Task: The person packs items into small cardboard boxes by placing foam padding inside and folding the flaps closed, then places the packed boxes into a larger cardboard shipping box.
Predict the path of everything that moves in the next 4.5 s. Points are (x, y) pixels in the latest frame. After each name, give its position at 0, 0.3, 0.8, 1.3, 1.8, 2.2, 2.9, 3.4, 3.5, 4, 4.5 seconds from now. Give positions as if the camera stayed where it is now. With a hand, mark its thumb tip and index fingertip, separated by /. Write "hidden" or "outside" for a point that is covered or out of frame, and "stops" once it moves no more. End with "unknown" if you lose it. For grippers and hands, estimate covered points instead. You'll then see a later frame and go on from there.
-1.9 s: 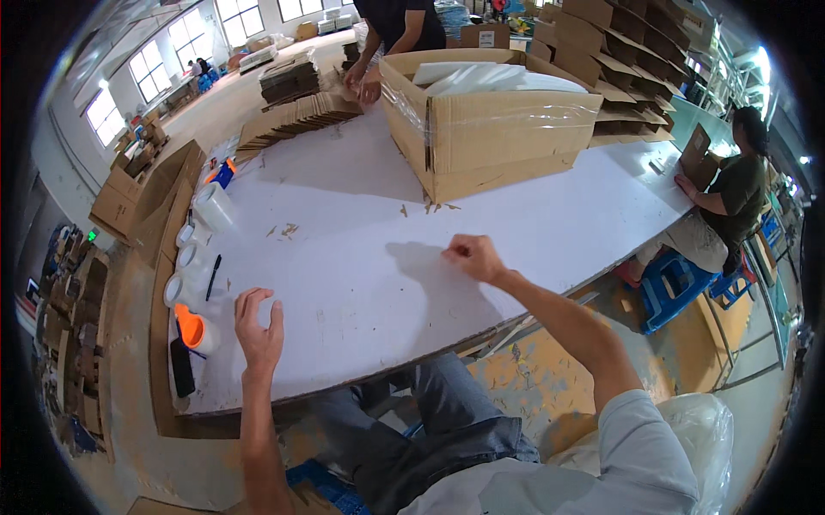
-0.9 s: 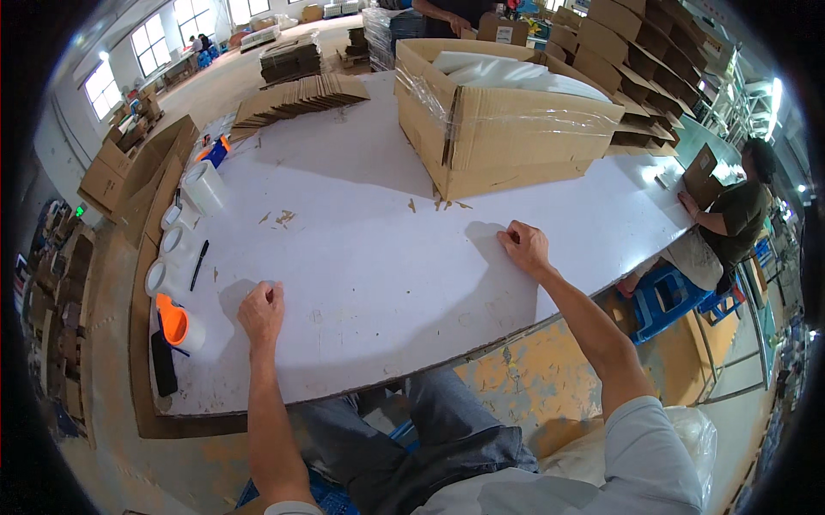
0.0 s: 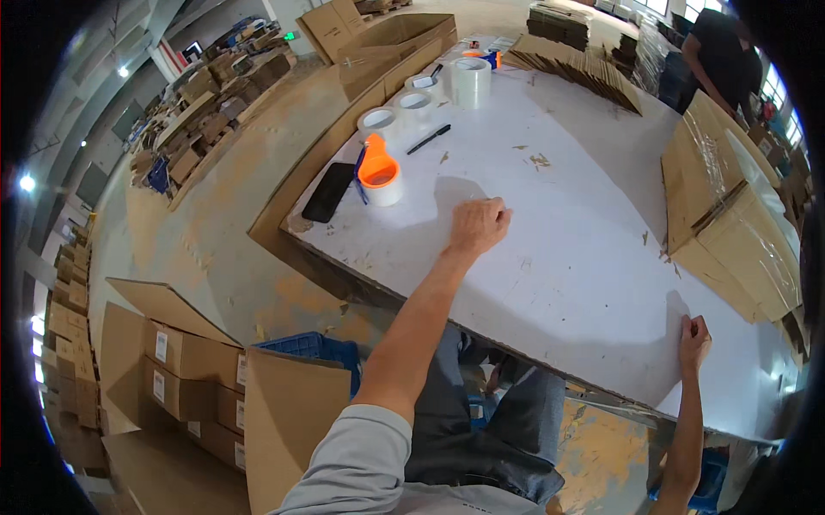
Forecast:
left hand: (507, 211)/(494, 218) (507, 210)/(494, 218) (505, 209)/(493, 218) (505, 210)/(493, 217) (504, 211)/(493, 217) (495, 210)/(492, 205) (494, 204)/(491, 203) (495, 206)/(492, 203) (495, 207)/(492, 204) (499, 207)/(489, 205) (613, 354)/(642, 341)

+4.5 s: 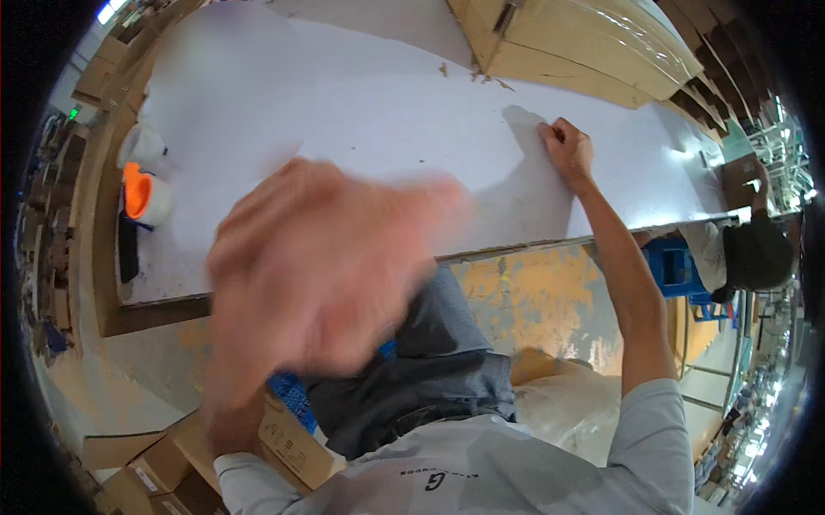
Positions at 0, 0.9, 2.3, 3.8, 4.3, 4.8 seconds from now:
left hand: (375, 238)/(389, 197) (459, 462)/(484, 444) outside (591, 238)/(597, 213) outside outside

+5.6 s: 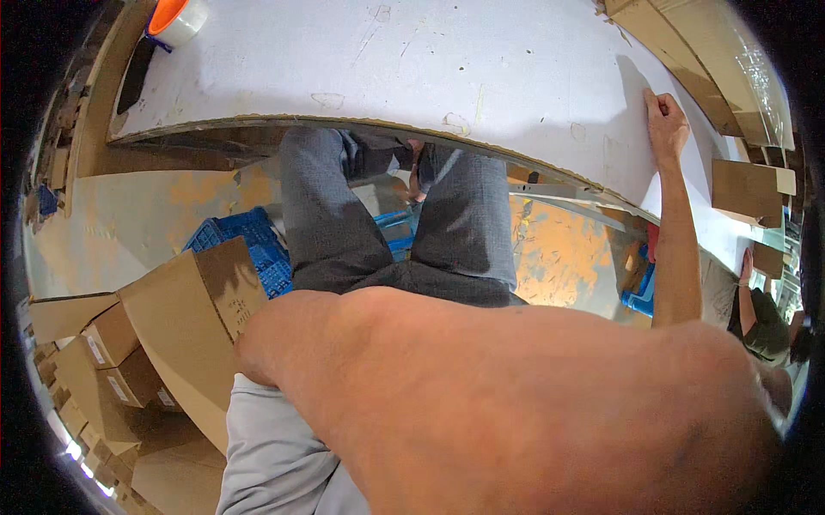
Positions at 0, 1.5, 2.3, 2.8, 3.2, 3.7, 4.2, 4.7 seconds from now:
small cardboard box with barcode label: (748, 192) (748, 192) (748, 192) (735, 176) (698, 51) outside outside outside
left hand: (648, 322)/(667, 292) (643, 293)/(672, 290) (467, 94)/(461, 104) (475, 100)/(478, 88) (449, 39)/outside outside outside unknown
right hand: (646, 90)/(652, 103) (648, 94)/(651, 104) (758, 217)/(761, 225) (732, 166)/(731, 166) (764, 88)/(759, 76) unknown

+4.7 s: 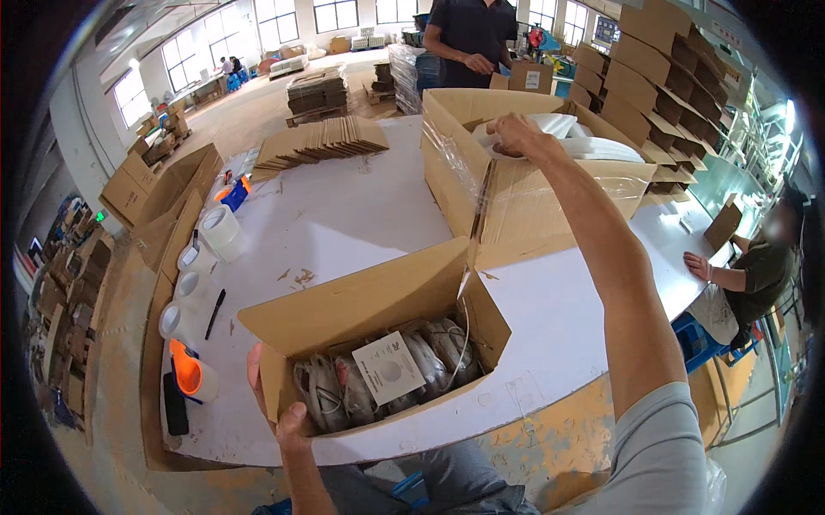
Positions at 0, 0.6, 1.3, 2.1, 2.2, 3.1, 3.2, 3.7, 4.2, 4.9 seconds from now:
small cardboard box with barcode label: (380, 350) (379, 351) (382, 352) (373, 381) (370, 384) (367, 380) (366, 379) (382, 362) (390, 350) (381, 375)
white foam sheet: (503, 134) (506, 112) (568, 69) (400, 311) (403, 312) (381, 355) (376, 362) (387, 359) (400, 351) (400, 351)
right hand: (499, 154)/(489, 134) (534, 125)/(519, 101) (616, 76)/(624, 51) (510, 298)/(506, 272) (493, 300)/(487, 274) (454, 365)/(447, 330) (436, 384)/(424, 350) (411, 414)/(404, 364) (505, 264)/(491, 253) (441, 336)/(441, 284)

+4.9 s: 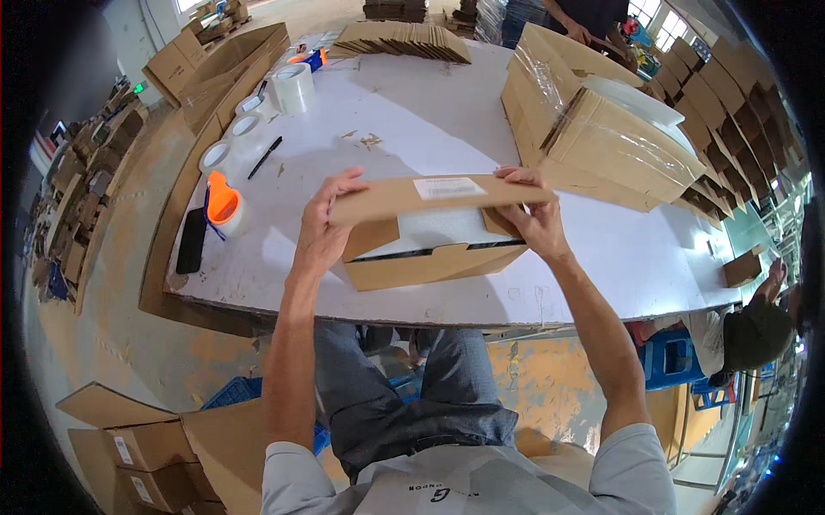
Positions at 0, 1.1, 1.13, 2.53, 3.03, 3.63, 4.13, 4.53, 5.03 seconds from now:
small cardboard box with barcode label: (436, 232) (417, 233) (416, 234) (419, 226) (420, 227) (418, 227) (426, 226) (434, 225) (442, 221)
left hand: (358, 206)/(354, 183) (434, 282)/(426, 261) (434, 285)/(427, 268) (363, 242)/(337, 209) (362, 247)/(339, 211) (355, 251)/(347, 225) (384, 260)/(370, 232) (412, 259)/(431, 183) (426, 257)/(449, 182)
right hand: (501, 213)/(512, 170) (475, 270)/(451, 193) (475, 273)/(451, 194) (462, 258)/(447, 190) (473, 258)/(457, 195) (472, 268)/(458, 207) (493, 253)/(472, 204) (461, 249)/(462, 242) (529, 329)/(521, 304)

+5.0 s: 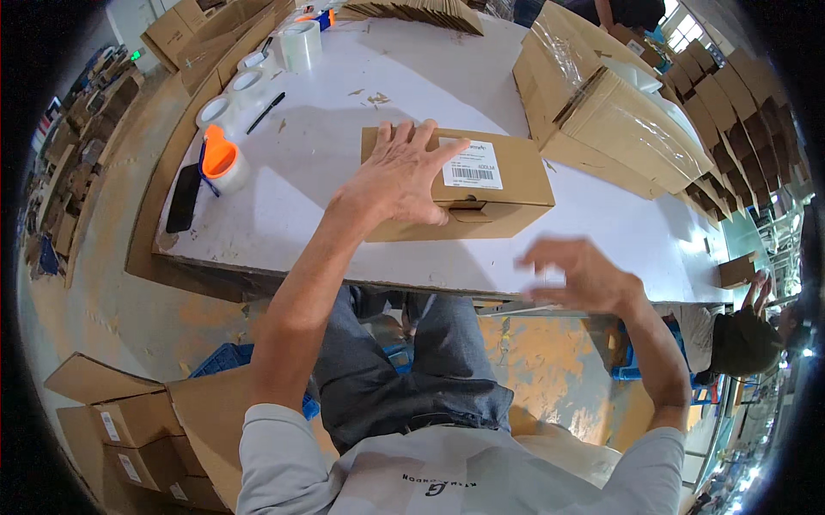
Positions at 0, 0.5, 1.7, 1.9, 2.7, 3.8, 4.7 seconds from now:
small cardboard box with barcode label: (454, 183) (450, 183) (449, 184) (450, 184) (448, 186) hidden (162, 496)
right hand: (538, 300)/(532, 274) (480, 220)/(479, 214) (478, 226)/(483, 210) (477, 228)/(483, 211) (474, 232)/(485, 229) (416, 192)/(424, 194) (424, 191)/(436, 194)

